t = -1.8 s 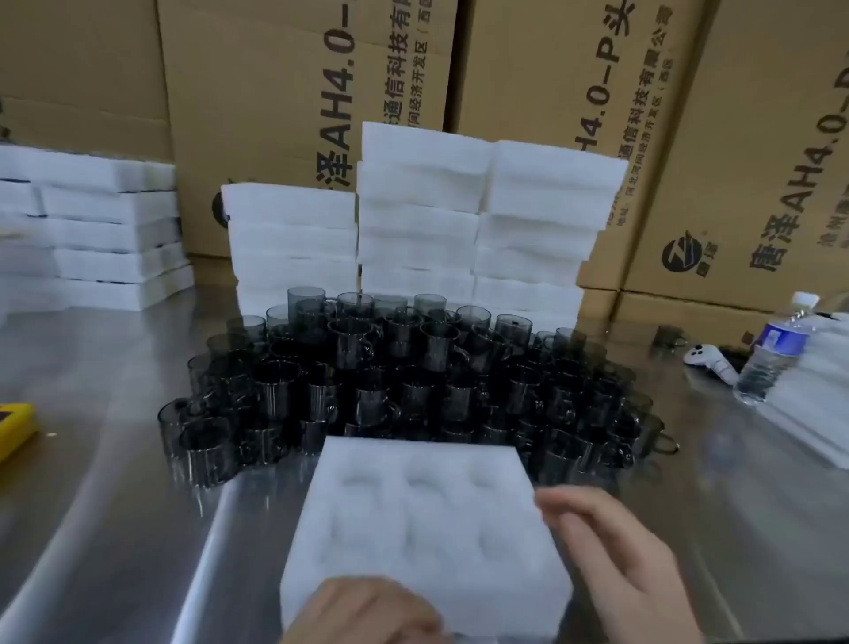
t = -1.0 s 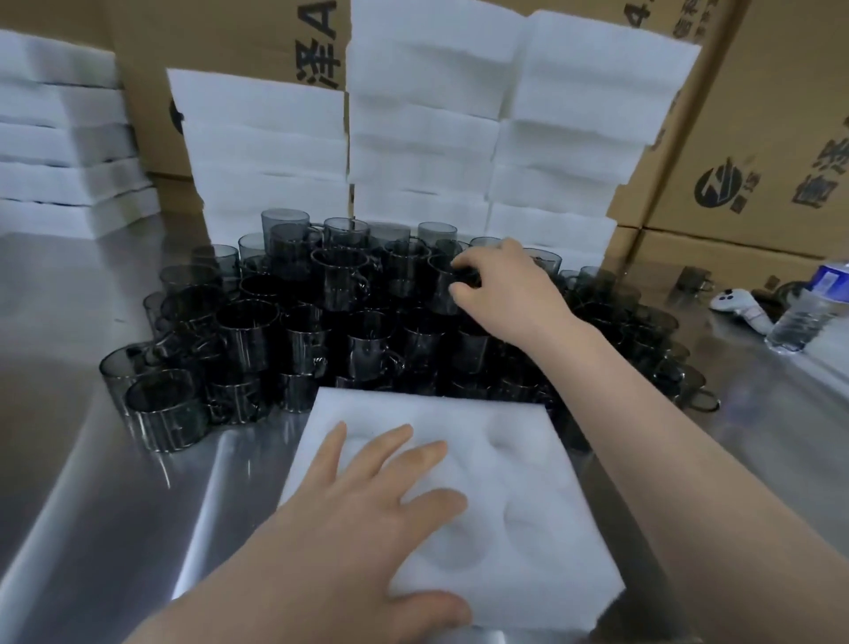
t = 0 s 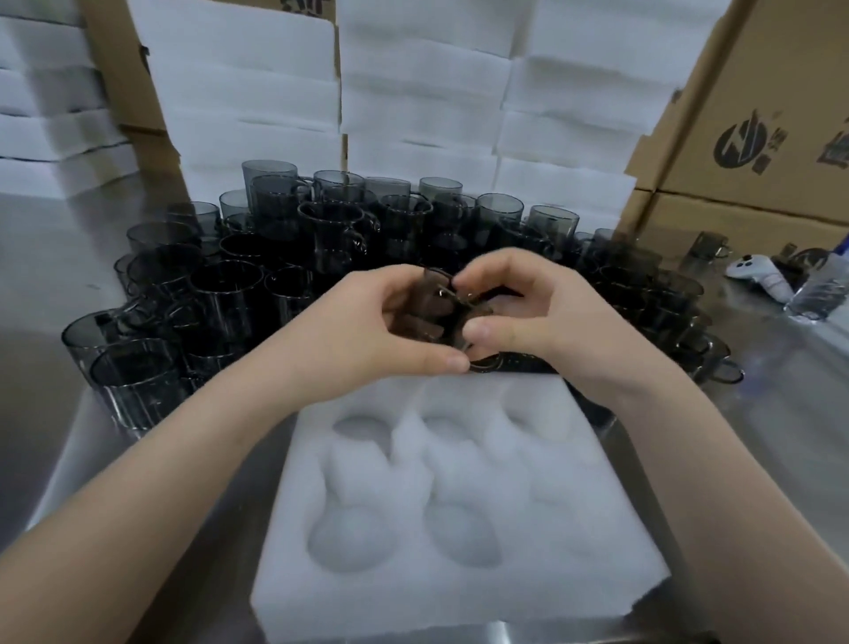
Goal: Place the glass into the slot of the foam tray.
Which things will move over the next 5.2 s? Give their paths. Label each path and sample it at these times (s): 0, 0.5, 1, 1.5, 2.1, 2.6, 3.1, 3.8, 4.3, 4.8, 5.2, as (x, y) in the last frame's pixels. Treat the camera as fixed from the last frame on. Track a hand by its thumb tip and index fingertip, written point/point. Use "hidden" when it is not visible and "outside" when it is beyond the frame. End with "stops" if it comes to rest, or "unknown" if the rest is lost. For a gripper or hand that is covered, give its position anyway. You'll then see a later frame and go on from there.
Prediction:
smoky glass mug: (438, 308) (445, 316) (459, 327) (461, 306) (460, 332) (446, 293) (451, 293) (423, 284) (408, 275) (433, 309) (435, 310)
left hand: (467, 371)/(463, 297) (468, 366)/(475, 303) (480, 390)/(488, 294) (460, 355)/(465, 281) (486, 393)/(485, 291) (456, 345)/(447, 270) (469, 353)/(444, 275) (468, 339)/(416, 256) (449, 305)/(404, 236) (472, 361)/(433, 266) (476, 365)/(453, 264)
right hand: (464, 336)/(457, 288) (466, 332)/(445, 282) (451, 306)/(485, 296) (484, 290)/(458, 270) (457, 291)/(481, 301) (475, 319)/(444, 258) (483, 277)/(457, 257) (461, 305)/(468, 335) (478, 315)/(448, 312) (521, 268)/(476, 288) (470, 335)/(459, 283)

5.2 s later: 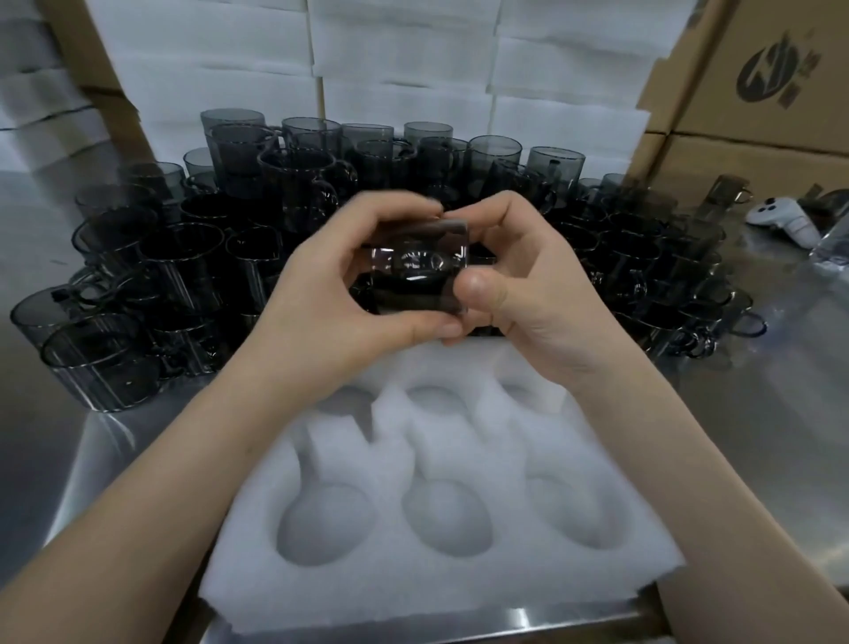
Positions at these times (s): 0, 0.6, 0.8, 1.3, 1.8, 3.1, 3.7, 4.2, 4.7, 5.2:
smoky glass mug: (418, 266) (420, 243) (428, 258) (442, 272) (445, 286) (464, 285) (452, 264) (435, 242) (427, 222) (435, 245)
left hand: (465, 326)/(434, 209) (451, 299)/(424, 200) (468, 324)/(442, 214) (470, 352)/(448, 169) (475, 322)/(469, 185) (480, 328)/(494, 211) (459, 304)/(454, 170) (431, 286)/(427, 181) (431, 283)/(408, 167) (428, 287)/(431, 185)
right hand: (452, 288)/(443, 232) (462, 262)/(436, 208) (441, 275)/(452, 237) (417, 293)/(432, 229) (460, 216)/(421, 214) (469, 207)/(399, 238) (478, 205)/(462, 234) (485, 211)/(464, 251) (509, 200)/(482, 239) (527, 172)/(490, 260)

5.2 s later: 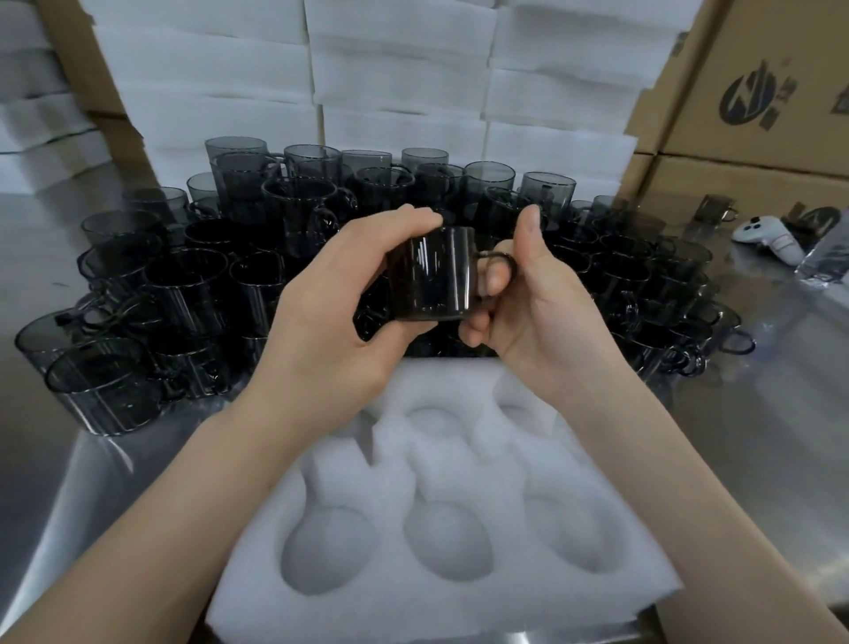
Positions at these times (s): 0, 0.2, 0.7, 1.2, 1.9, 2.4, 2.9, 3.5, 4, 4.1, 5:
smoky glass mug: (434, 274) (440, 273) (455, 278) (345, 355) (338, 377) (327, 397) (333, 411) (364, 409) stops
smoky glass mug: (508, 215) (508, 215) (508, 215) (508, 215) (508, 215) (508, 215) (508, 215) (522, 217) (467, 204) (465, 220) (479, 258)
left hand: (427, 312)/(429, 217) (437, 322)/(430, 211) (394, 307)/(405, 247) (295, 463)/(320, 375) (300, 445)/(317, 357) (294, 447)/(311, 369) (304, 441)/(322, 382) (338, 402)/(378, 384) (501, 270)/(468, 160) (515, 274)/(472, 177) (483, 317)/(486, 206)
right hand: (520, 205)/(486, 287) (501, 218)/(473, 208) (447, 310)/(443, 212) (299, 356)/(304, 320) (288, 380)/(317, 344) (287, 393)/(304, 344) (287, 424)/(300, 329) (499, 213)/(501, 213) (460, 204)/(478, 200) (455, 225)/(480, 188) (508, 217)/(487, 210)

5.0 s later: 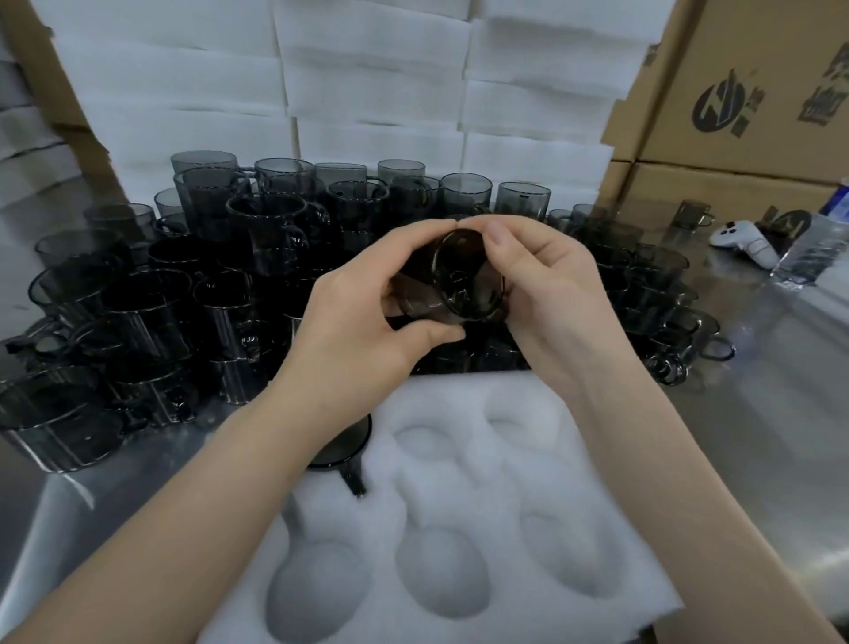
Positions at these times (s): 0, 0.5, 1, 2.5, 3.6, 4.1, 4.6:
smoky glass mug: (451, 276) (450, 294) (428, 242) (449, 272) (471, 290) (459, 287) (473, 302)
left hand: (459, 334)/(458, 222) (461, 344)/(462, 232) (439, 303)/(418, 173) (449, 303)/(446, 203) (463, 326)/(485, 223) (483, 346)/(473, 214) (474, 339)/(482, 236)
right hand: (481, 233)/(459, 226) (431, 278)/(473, 250) (475, 240)/(467, 289) (478, 222)/(426, 215) (486, 219)/(448, 243) (475, 221)/(428, 249) (479, 227)/(421, 246)

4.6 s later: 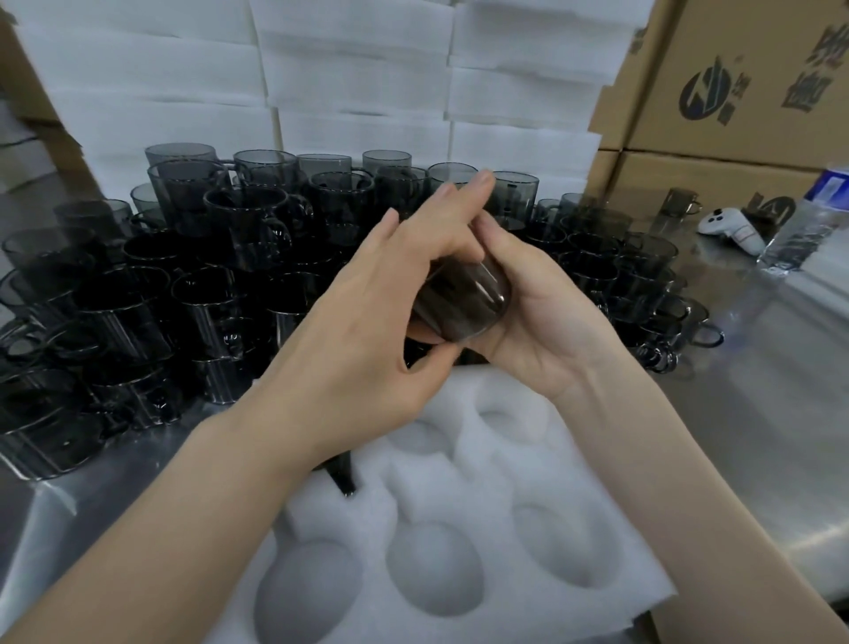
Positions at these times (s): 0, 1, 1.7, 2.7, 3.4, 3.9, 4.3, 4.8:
smoky glass mug: (460, 293) (436, 286) (424, 273) (439, 279) (428, 392) (412, 409) (410, 417) (420, 416)
left hand: (462, 331)/(469, 225) (480, 351)/(463, 230) (466, 333)/(446, 223) (401, 322)/(439, 204) (345, 301)/(414, 279) (347, 294)/(414, 288) (348, 290)/(412, 290) (334, 299)/(381, 311)
right hand: (465, 216)/(407, 237) (463, 216)/(431, 251) (441, 250)/(444, 259) (460, 274)/(470, 273) (426, 426)/(365, 353) (373, 442)/(356, 387) (371, 452)/(335, 368) (369, 204)/(344, 177)

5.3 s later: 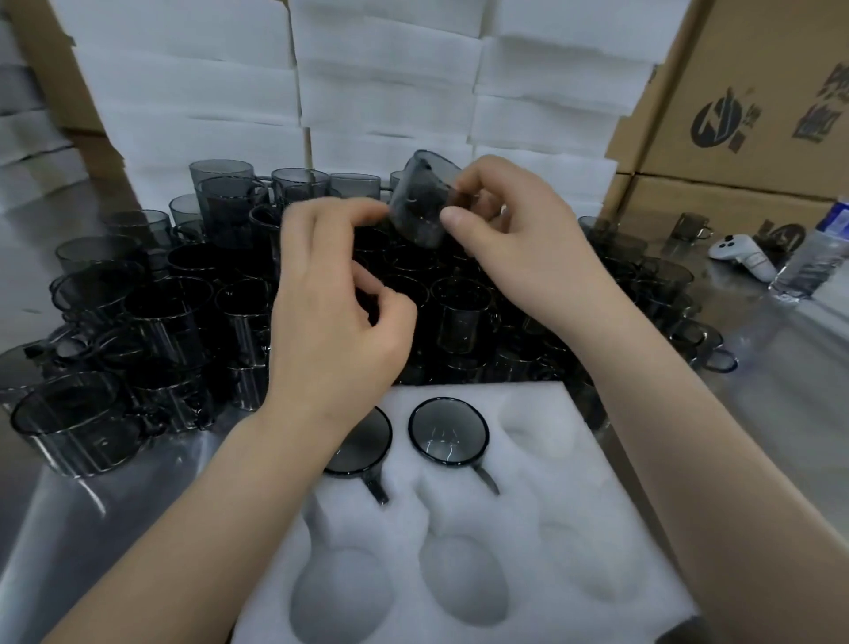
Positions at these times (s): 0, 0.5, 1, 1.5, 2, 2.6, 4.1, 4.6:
smoky glass mug: (426, 199) (425, 273) (442, 296) (441, 270) (454, 279) (455, 262) (445, 261) (432, 274)
left hand: (385, 287)/(397, 208) (462, 304)/(431, 218) (441, 336)/(460, 243) (468, 318)/(442, 212) (473, 321)/(466, 230) (458, 297)/(451, 203) (449, 303)/(433, 194) (456, 311)/(437, 213)
right hand: (440, 208)/(445, 206) (445, 283)/(442, 210) (452, 261)/(480, 259) (476, 245)/(455, 237) (461, 251)/(487, 258) (492, 217)/(481, 236) (483, 227)/(455, 194) (476, 242)/(494, 285)

